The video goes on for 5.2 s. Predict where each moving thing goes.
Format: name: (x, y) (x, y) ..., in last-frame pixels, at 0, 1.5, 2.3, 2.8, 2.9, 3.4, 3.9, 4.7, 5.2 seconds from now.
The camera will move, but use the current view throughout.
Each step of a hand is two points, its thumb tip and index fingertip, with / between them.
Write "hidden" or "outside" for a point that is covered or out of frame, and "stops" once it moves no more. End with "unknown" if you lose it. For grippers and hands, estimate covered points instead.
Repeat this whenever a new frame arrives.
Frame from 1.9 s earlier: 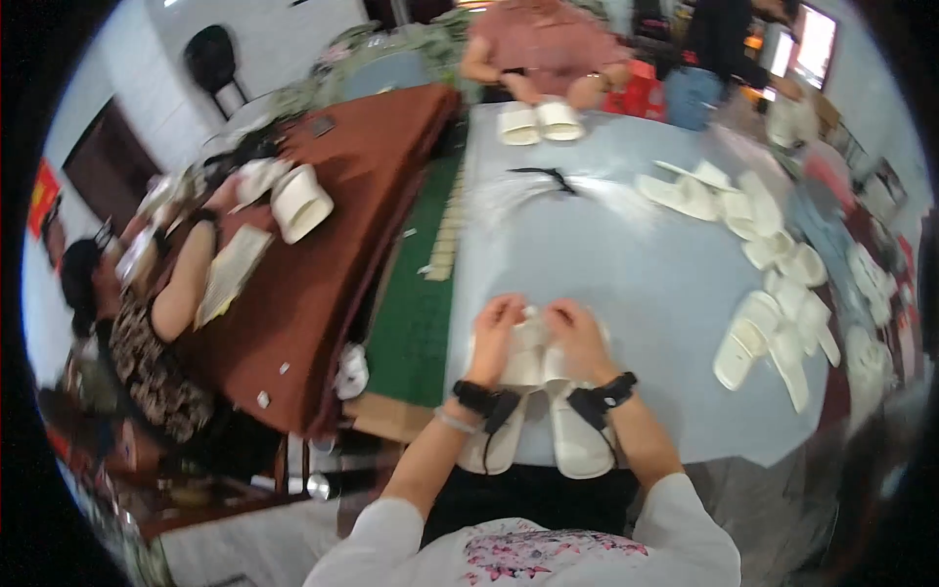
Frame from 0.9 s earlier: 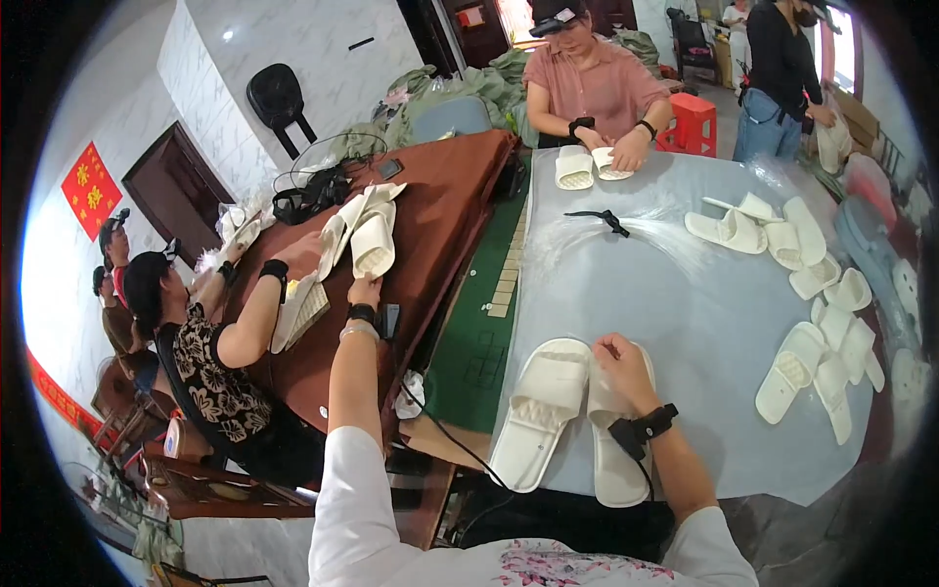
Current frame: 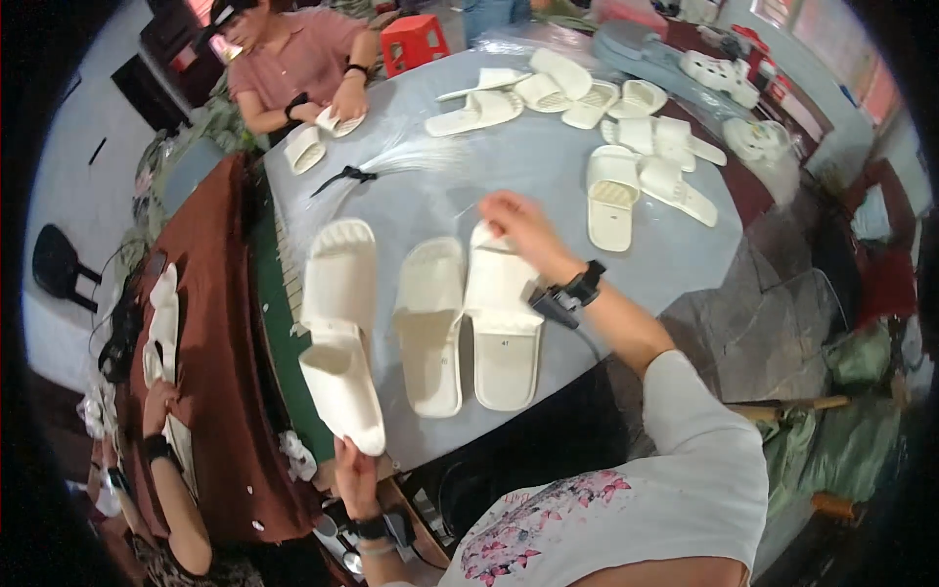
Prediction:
white slide slipper: (430, 323) (613, 139) stops
white slide slipper: (505, 316) (667, 212) stops
white slide slipper: (345, 384) (377, 373) (453, 396) (389, 354) (397, 348) (408, 344) (406, 354) stops
white slide slipper: (339, 286) (470, 270) (418, 331) (461, 340) (451, 348) (464, 328) stops
left hand: (342, 441)/(342, 421) (395, 433)/(387, 423) (524, 409)/(547, 428) (460, 410)/(446, 393) (424, 407)/(393, 390) (484, 412)/(437, 385) (332, 319)/(325, 315) (309, 341)/(304, 342) (324, 339)/(326, 341)
right hand: (487, 205)/(481, 210) (526, 259)/(525, 253) (493, 364)/(475, 291) (432, 272)/(408, 261) (432, 278)/(412, 263) (505, 321)/(464, 289) (433, 338)/(399, 305) (438, 357)/(399, 323) (415, 319)/(389, 296)

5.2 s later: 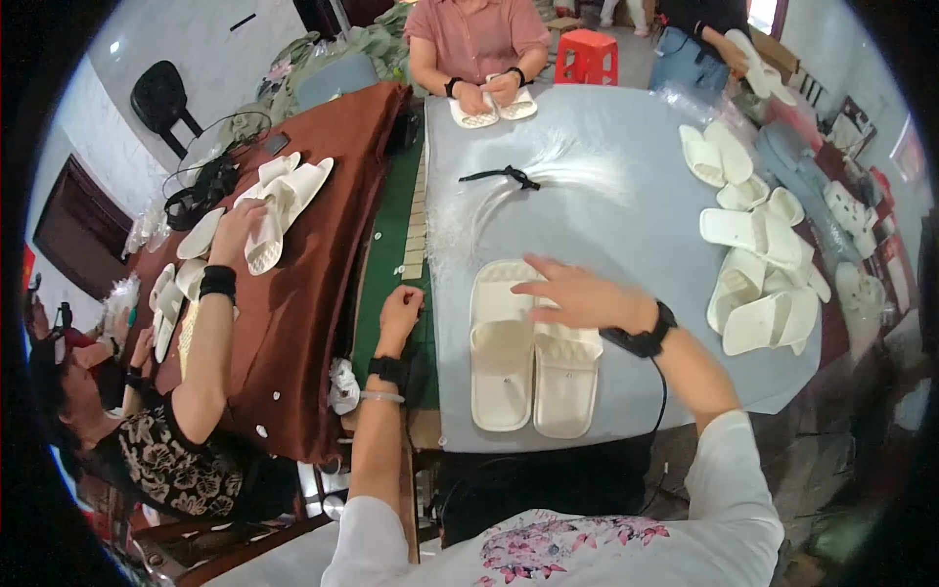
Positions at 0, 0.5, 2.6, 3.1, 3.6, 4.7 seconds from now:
left hand: (416, 294)/(417, 297) (423, 296)/(426, 298) (459, 464)/(452, 455) (455, 452)/(449, 441) (448, 483)/(447, 472) (454, 453)/(451, 435)
right hand: (531, 318)/(514, 285) (498, 223)/(495, 218) (624, 447)/(627, 440) (636, 443)/(632, 432) (626, 455)/(625, 448) (654, 465)/(659, 456)

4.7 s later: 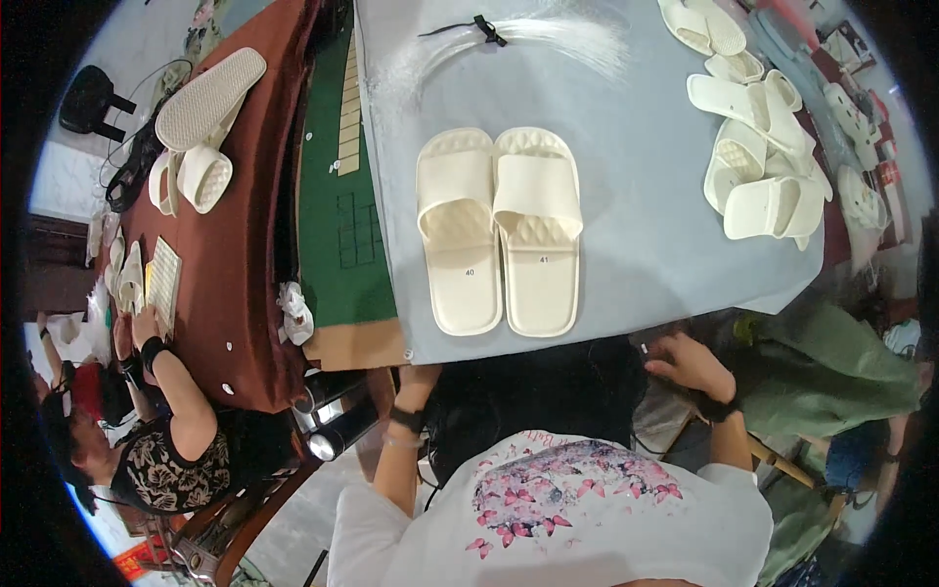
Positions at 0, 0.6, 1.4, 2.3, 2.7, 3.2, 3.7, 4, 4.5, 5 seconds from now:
thin clear plastic tie: hidden (508, 338) (512, 410) (506, 401) (497, 310) (468, 188) (465, 186) (438, 184) (427, 169) (488, 176)
left hand: (437, 353)/(432, 333) (517, 295)/(533, 290) (489, 310)/(493, 312) (505, 320)/(503, 337) (465, 212)/(484, 214) (479, 209)/(496, 217) (484, 209)/(500, 222) (484, 213)/(498, 227) (470, 207)/(476, 210) (498, 134)/(504, 137)
right hand: (653, 363)/(658, 352) (524, 345)/(530, 376) (581, 396)/(570, 391) (571, 403)/(560, 403) (581, 338)/(561, 330) (512, 109)/(511, 101) (497, 129)/(520, 120) (459, 129)/(483, 127) (463, 108)/(472, 111) (536, 188)/(515, 184)

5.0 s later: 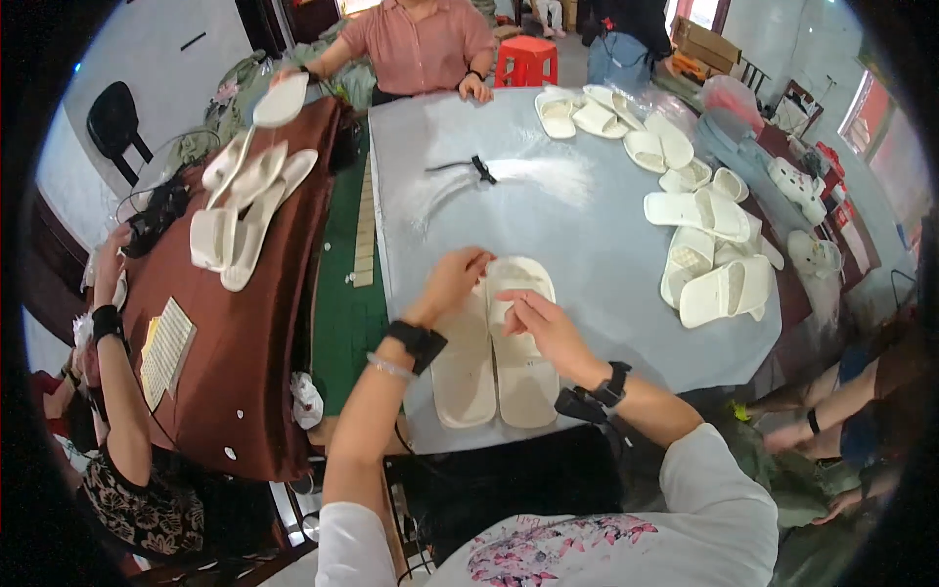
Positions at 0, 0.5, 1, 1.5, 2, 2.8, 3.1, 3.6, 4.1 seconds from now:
white slide slipper: (524, 342) (534, 355) (546, 338) (543, 337) (545, 336) (529, 338) stops
thin clear plastic tie: (490, 286) (519, 321) (519, 311) (521, 308) (522, 306) (516, 288) (512, 272) (494, 265) (509, 259)
left hand: (487, 260)/(492, 263) (520, 297)/(509, 294) (529, 309)/(516, 305) (525, 318)/(517, 308) (527, 317)/(518, 306) (512, 294)/(511, 288) (513, 276)/(507, 265) (472, 245)/(482, 248) (499, 261)/(506, 257)
right hand: (520, 302)/(502, 300) (532, 346)/(514, 351) (532, 334)/(522, 330) (527, 333)/(522, 329) (529, 332)/(524, 319) (549, 345)/(537, 343) (524, 276)/(523, 261) (524, 252)/(513, 255) (526, 257)/(519, 252)

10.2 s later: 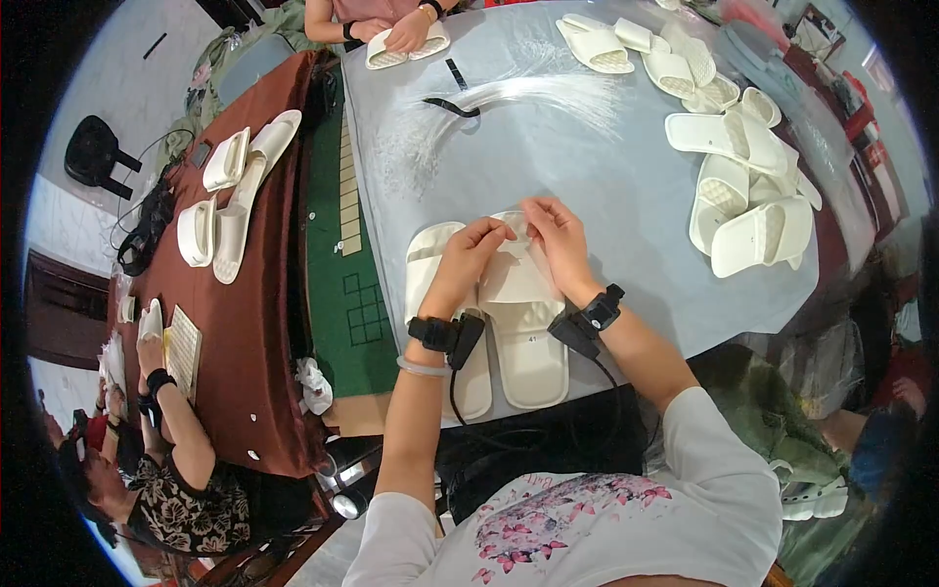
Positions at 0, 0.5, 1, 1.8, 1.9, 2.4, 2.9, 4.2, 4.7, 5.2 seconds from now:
left hand: (502, 231)/(512, 239) (501, 232)/(511, 240) (499, 225)/(509, 232) (502, 228)/(511, 233) (502, 230)/(510, 235) (507, 233)/(511, 233) (375, 252)/(350, 233) (474, 362)/(470, 338) (388, 327)/(365, 295) (235, 231)/(237, 231)
right hand: (527, 210)/(519, 210) (526, 209)/(517, 210) (519, 213)/(513, 213) (517, 216)/(509, 219) (515, 218)/(507, 221) (514, 221)/(509, 221) (574, 161)/(568, 154) (639, 370)/(634, 356) unknown

